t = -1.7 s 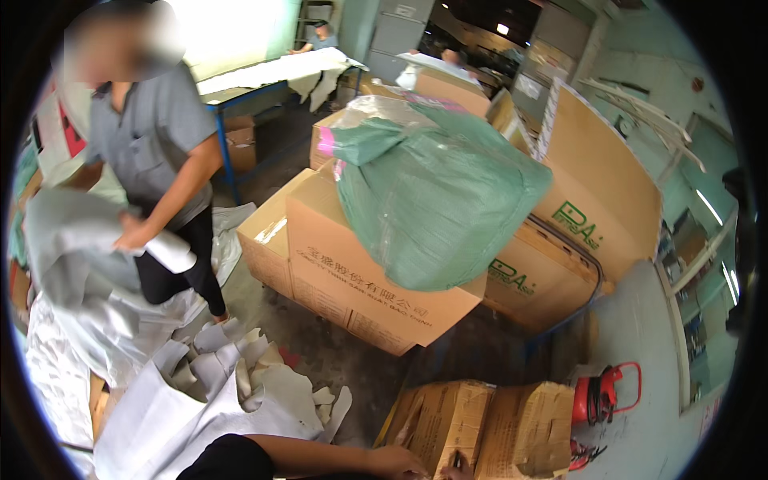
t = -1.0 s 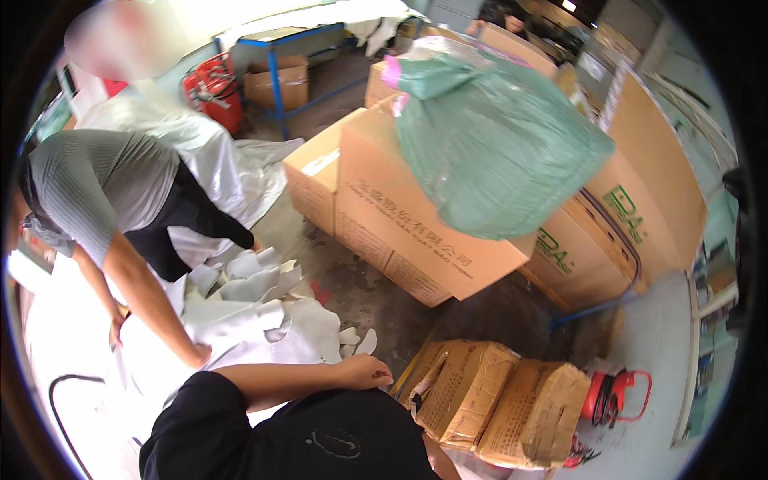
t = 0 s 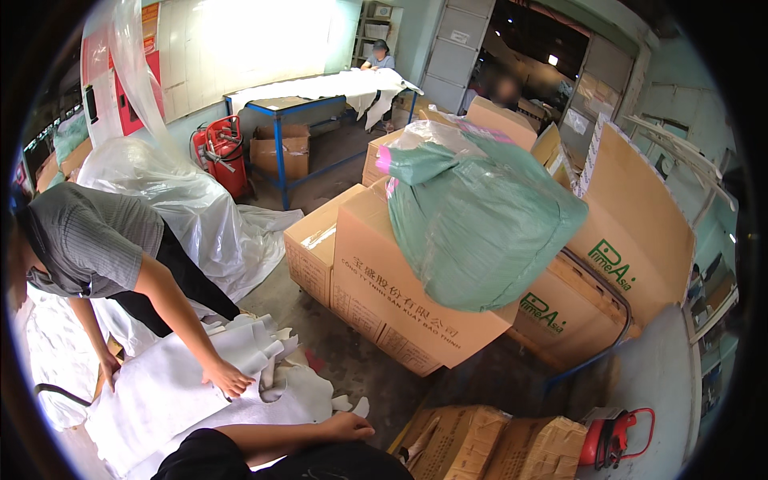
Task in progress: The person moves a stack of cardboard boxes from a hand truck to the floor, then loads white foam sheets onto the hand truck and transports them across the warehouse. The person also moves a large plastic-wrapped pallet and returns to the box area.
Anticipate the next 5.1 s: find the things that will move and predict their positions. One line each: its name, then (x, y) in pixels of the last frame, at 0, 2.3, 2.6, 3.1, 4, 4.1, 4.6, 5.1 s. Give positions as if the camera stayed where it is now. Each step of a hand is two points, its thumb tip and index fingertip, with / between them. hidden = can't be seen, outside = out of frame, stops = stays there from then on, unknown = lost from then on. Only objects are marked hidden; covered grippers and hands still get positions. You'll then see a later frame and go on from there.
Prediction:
blue platform hand truck: (504, 378) (504, 378) (504, 378) (504, 378) (484, 390) (483, 386) (484, 390) (478, 387)
left hand: (373, 433)/(368, 431) (400, 458)/(397, 458) outside (437, 475)/(436, 465) (533, 233)/(524, 215) (533, 229)/(525, 216) (536, 228)/(522, 228) (533, 232)/(517, 237)
right hand: (416, 457)/(411, 466) outside outside outside outside stops

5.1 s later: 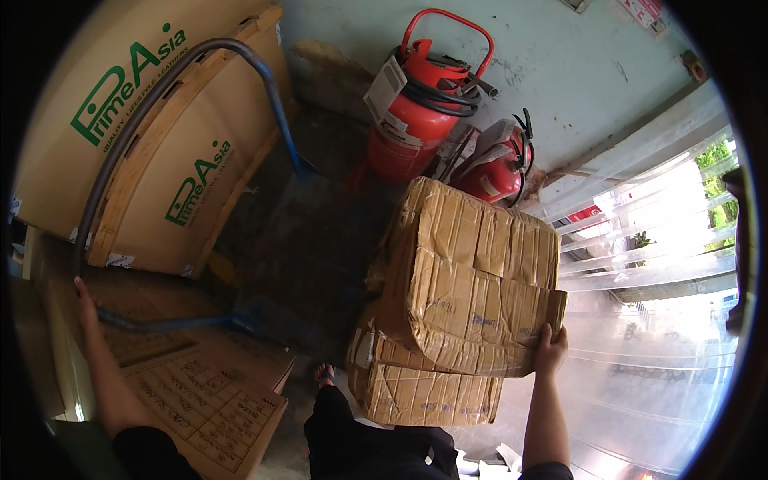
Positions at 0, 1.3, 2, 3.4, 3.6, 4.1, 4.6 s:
worn taped cardboard box: (478, 278) (474, 275) (450, 269) (447, 293) (444, 296) (443, 271) (442, 244)
blue platform hand truck: (302, 264) (280, 249) stops
clear plastic strip curtain: (642, 324) (642, 324) (642, 324) (646, 217) (630, 210) (583, 270) hidden
left hand: (78, 275)/(93, 297) (316, 279)/(277, 254) (492, 376)/(466, 327) (520, 387)/(467, 353) (517, 395)/(465, 359) (524, 368)/(480, 327) outside
right hand: (547, 324)/(556, 323) (533, 323)/(544, 317) (608, 357)/(620, 338) (522, 223)/(520, 219) (513, 236)/(510, 232) (531, 191)/(525, 188) (492, 313)/(492, 284)

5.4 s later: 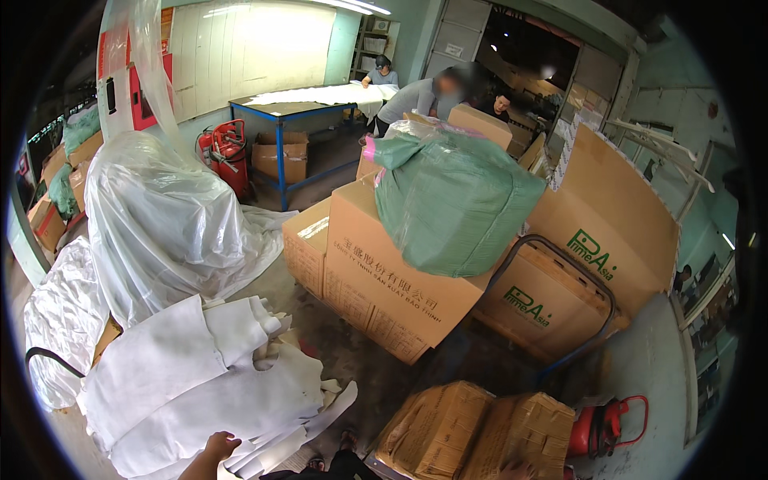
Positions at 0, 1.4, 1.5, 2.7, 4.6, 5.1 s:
left hand: (242, 443)/(233, 439) outside (243, 462)/(240, 464) outside unknown
right hand: (513, 460)/(529, 458) (421, 427)/(423, 422) (406, 422)/(408, 417) (371, 404)/(376, 405) unknown

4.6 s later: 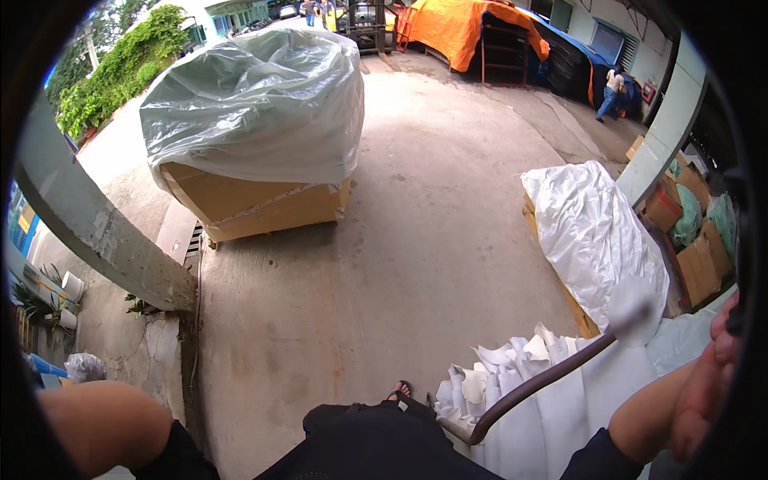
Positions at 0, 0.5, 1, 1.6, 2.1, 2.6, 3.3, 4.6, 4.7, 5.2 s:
black-handled hand truck: (552, 414) (552, 414) (552, 414) (552, 414) (552, 414) (557, 420) (551, 424) (562, 413) (567, 414) (560, 439)

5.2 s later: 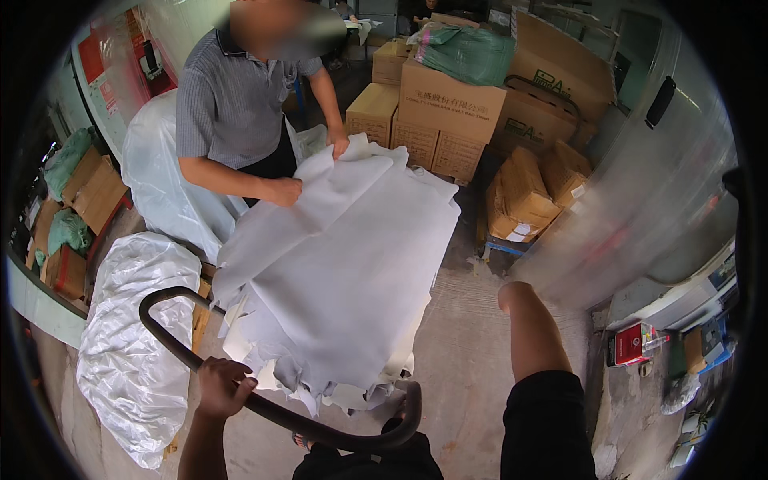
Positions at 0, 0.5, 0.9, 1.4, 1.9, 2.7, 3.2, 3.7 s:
black-handled hand truck: (324, 306) (341, 298) (338, 307) (352, 299) (338, 299) stops
bundle of white sheets: (342, 264) (342, 264) (342, 264) (342, 264) (342, 264) (342, 264) (367, 264) (388, 233)
left hand: (256, 378)/(246, 374) (277, 361)/(260, 366) (299, 355)/(284, 380) (287, 377)/(276, 395) (293, 385)/(283, 397) (381, 339)/(348, 320) (368, 321)/(349, 304) (379, 291)/(371, 294)
right hand: (502, 299)/(495, 296) (539, 302)/(538, 301) (436, 344)/(419, 332) (510, 280)/(509, 279) (426, 308)/(417, 296) (433, 267)/(422, 240) (427, 234)/(439, 229) (454, 179)/(454, 178)

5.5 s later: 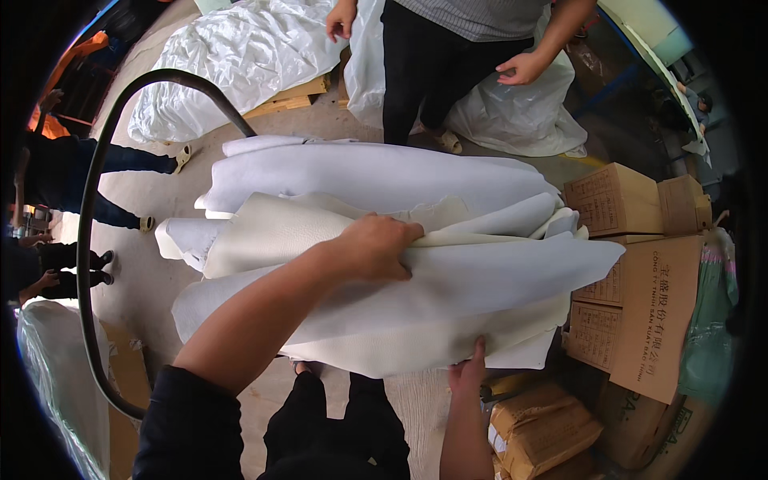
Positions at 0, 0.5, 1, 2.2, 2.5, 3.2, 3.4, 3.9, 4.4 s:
bundle of white sheets: (396, 294) (482, 287) (363, 443) (242, 282) (255, 254) (266, 265) (277, 267) (305, 244) (268, 276)
left hand: (400, 281)/(406, 245) (396, 286)/(389, 258) (353, 452)/(346, 423) (262, 299)/(267, 305) (283, 313)/(276, 303) (289, 320)/(278, 312) (280, 325)/(269, 320) (303, 301)/(257, 288) (300, 337)/(289, 327)
right hand: (488, 338)/(476, 331) (484, 327)/(468, 312) (545, 377)/(527, 340) (357, 327)/(362, 313) (372, 326)/(382, 313) (364, 337)/(379, 338) (369, 358)/(382, 353) (419, 407)/(424, 406) (400, 425)/(407, 419)

